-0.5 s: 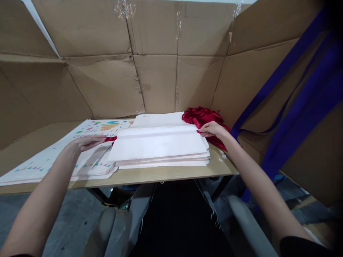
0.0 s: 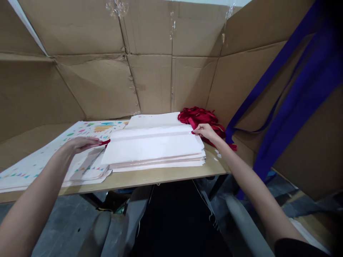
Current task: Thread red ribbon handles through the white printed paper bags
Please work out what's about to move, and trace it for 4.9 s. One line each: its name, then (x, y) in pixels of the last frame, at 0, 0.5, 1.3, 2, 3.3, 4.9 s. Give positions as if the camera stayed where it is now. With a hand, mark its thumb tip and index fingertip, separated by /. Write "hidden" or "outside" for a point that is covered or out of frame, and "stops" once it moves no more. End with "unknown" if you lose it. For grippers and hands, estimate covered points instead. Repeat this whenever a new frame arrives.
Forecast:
white paper bag: (152, 144) (151, 145) (141, 146) (139, 147) (143, 145) (142, 146)
right hand: (192, 132)/(196, 133) (191, 137)/(190, 129) (189, 142)/(188, 135) (190, 144)/(191, 137) (215, 129)/(212, 126) (237, 72)/(235, 72)

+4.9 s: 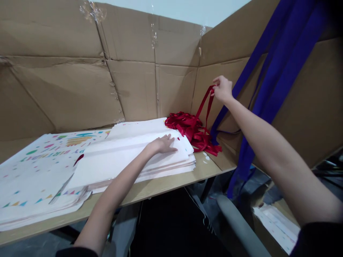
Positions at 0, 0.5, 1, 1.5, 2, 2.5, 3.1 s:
red ribbon: (210, 91) (186, 96) (156, 85) stops
white paper bag: (128, 158) (137, 155) stops
left hand: (177, 149)/(174, 139) (165, 114)/(167, 113) (161, 84)/(162, 85) (157, 84)/(163, 87) (161, 83)/(166, 88) stops
right hand: (215, 81)/(213, 80) (181, 91)/(183, 93) (149, 142)/(150, 149) (134, 175)/(128, 182) (133, 177)/(126, 186) (132, 178)/(128, 180) (132, 178)/(125, 188)

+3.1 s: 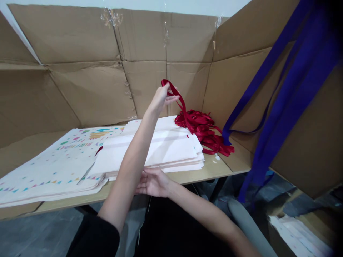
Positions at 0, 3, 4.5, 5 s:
red ribbon: (166, 82) (210, 100) hidden hidden
left hand: (172, 79)/(178, 86) (212, 97)/(213, 107) unknown
right hand: (142, 169)/(136, 178) (143, 162)/(133, 174) (146, 154)/(147, 157) unknown

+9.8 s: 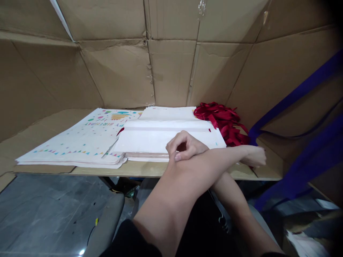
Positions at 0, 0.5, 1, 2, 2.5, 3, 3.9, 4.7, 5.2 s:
red ribbon: hidden hidden hidden (227, 96) (203, 90) (163, 95) (142, 94) (215, 88) (231, 88)

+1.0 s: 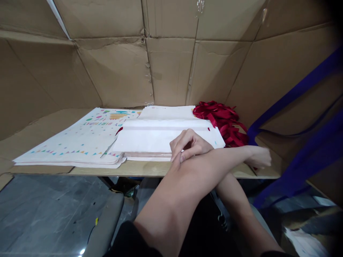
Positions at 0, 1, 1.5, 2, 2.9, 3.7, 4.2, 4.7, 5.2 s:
thin metal threading rod: (109, 147) (109, 147) (109, 147) (109, 147) (109, 147) (109, 147) (109, 147) (109, 147) (90, 138)
red ribbon: hidden (226, 94) (201, 88) (162, 94) (140, 93) (214, 87) (230, 87) (190, 123) (186, 126)
right hand: (180, 164)/(174, 163) (199, 127)/(199, 139) (252, 96)/(244, 103) (211, 109)/(212, 101) (230, 99)/(229, 105) (248, 79)/(246, 89) (258, 75)/(262, 66) (122, 127)/(116, 130) (78, 156)/(67, 164)

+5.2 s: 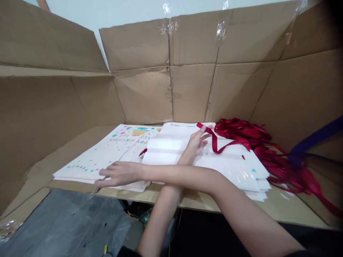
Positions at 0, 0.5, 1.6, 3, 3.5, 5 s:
thin metal threading rod: (121, 158) (280, 114) (334, 134) (303, 147) (290, 147) (316, 174)
red ribbon: (220, 150) (221, 158) (222, 160) (222, 161) (219, 158) (239, 153)
left hand: (208, 127)/(210, 128) (207, 131)/(204, 128) (216, 139)/(211, 130) (217, 138)/(215, 139) (215, 132)/(214, 133) (224, 147)/(220, 138)
right hand: (110, 177)/(98, 185) (189, 124)/(180, 125) (227, 134)/(216, 136) (222, 138)/(214, 137) (217, 139)/(212, 135) (229, 125)/(224, 124)

